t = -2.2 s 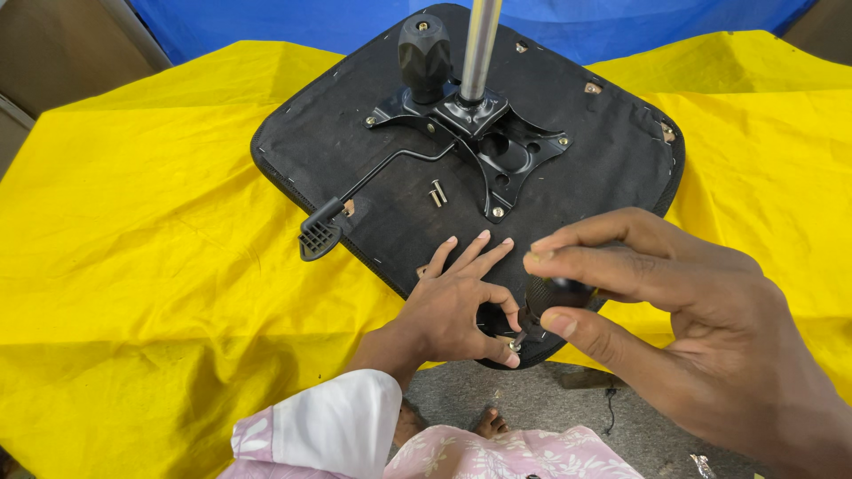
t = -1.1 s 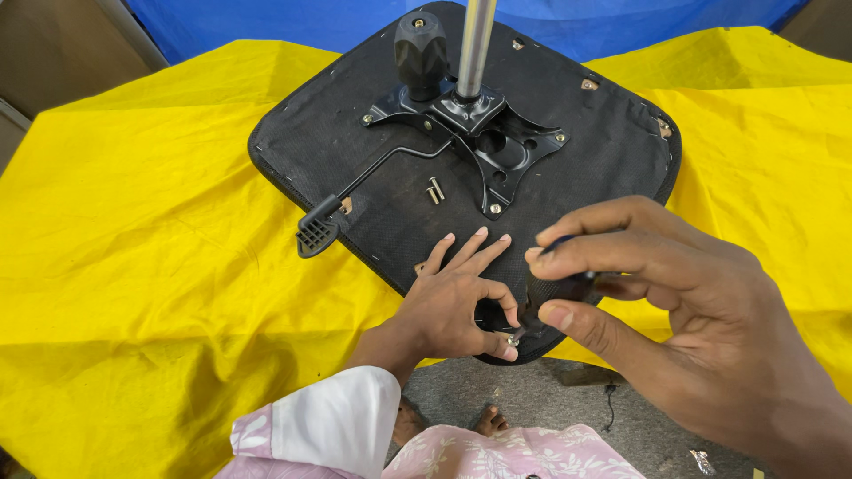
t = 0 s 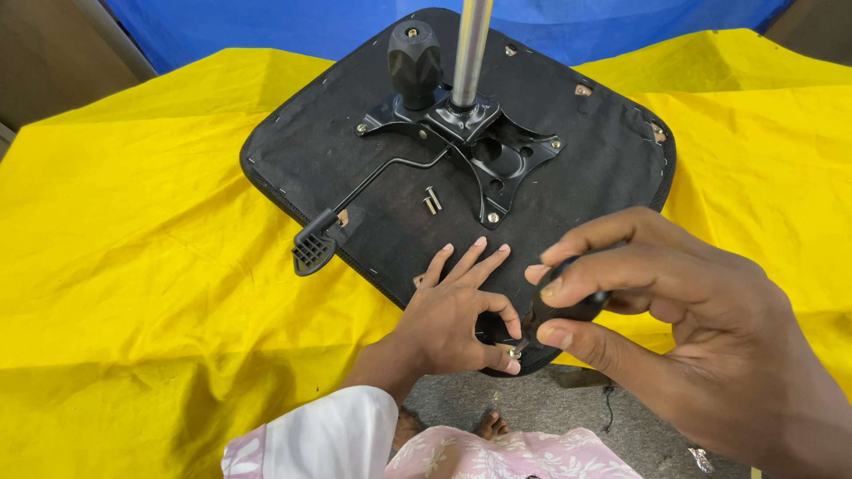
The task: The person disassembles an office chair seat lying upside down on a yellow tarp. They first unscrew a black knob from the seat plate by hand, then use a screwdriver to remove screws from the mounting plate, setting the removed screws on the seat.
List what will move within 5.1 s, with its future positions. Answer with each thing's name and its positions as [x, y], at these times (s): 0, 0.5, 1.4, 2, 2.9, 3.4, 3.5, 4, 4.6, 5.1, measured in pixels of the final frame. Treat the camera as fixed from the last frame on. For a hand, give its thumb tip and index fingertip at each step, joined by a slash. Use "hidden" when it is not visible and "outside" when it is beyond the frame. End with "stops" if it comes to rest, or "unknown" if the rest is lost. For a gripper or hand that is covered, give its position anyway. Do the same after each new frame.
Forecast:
right hand: [560, 335]/[551, 296] [553, 335]/[549, 301] [575, 330]/[556, 280] [570, 324]/[544, 249] [573, 337]/[570, 306] [548, 338]/[543, 298] [549, 339]/[536, 292] [543, 345]/[541, 304] [559, 330]/[559, 279] [568, 335]/[561, 271]

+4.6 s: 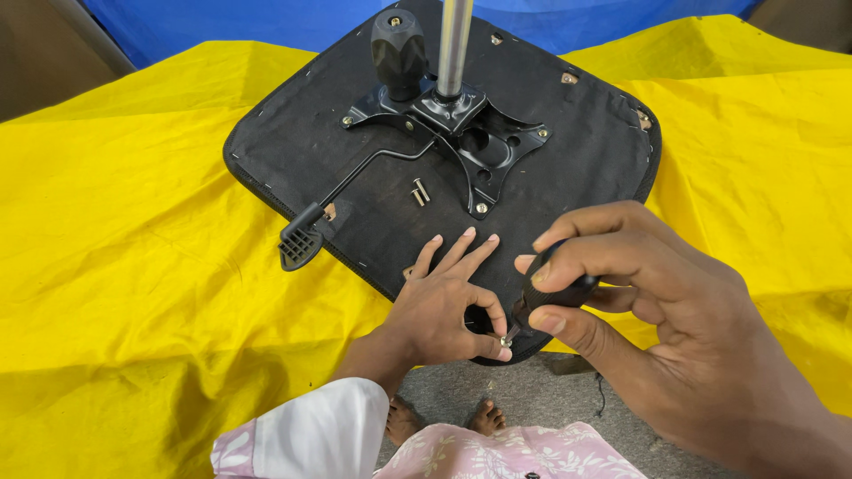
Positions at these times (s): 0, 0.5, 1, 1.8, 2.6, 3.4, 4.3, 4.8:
black-handled screwdriver: [550, 286] [553, 283] [553, 284] [541, 283] [545, 283] [559, 286] [564, 286] [567, 269]
right hand: [547, 321]/[545, 270] [556, 326]/[547, 262] [570, 316]/[545, 262] [552, 320]/[535, 263] [565, 324]/[549, 256] [555, 321]/[538, 262] [575, 331]/[580, 285] [583, 304]/[585, 208]

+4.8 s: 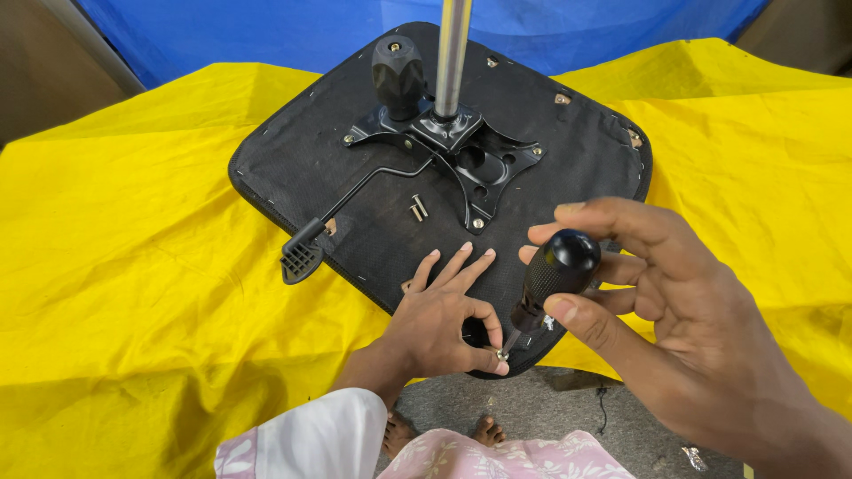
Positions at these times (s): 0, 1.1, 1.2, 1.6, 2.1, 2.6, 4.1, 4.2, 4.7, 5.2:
black-handled screwdriver: [551, 277] [539, 285] [537, 279] [541, 271] [543, 277] [549, 279] [548, 288] [551, 282] [533, 271] [532, 272]
silver screw: [502, 354] [502, 355] [500, 339] [497, 329] [498, 317] [503, 323] [528, 316] [530, 307] [512, 312] [504, 317]
left hand: [503, 377]/[487, 350] [499, 380]/[495, 339] [500, 386]/[507, 315] [511, 379]/[505, 278] [519, 368]/[503, 275] [519, 369]/[503, 278] [511, 378]/[497, 295] [516, 374]/[505, 286] [506, 371]/[506, 277] [512, 373]/[507, 271]
right hand: [567, 311]/[568, 219] [555, 314]/[537, 270] [565, 309]/[536, 258] [546, 308]/[532, 251] [535, 313]/[532, 269] [535, 313]/[550, 269] [541, 320]/[526, 269] [548, 311]/[531, 260] [542, 291]/[531, 250] [535, 295]/[523, 250]

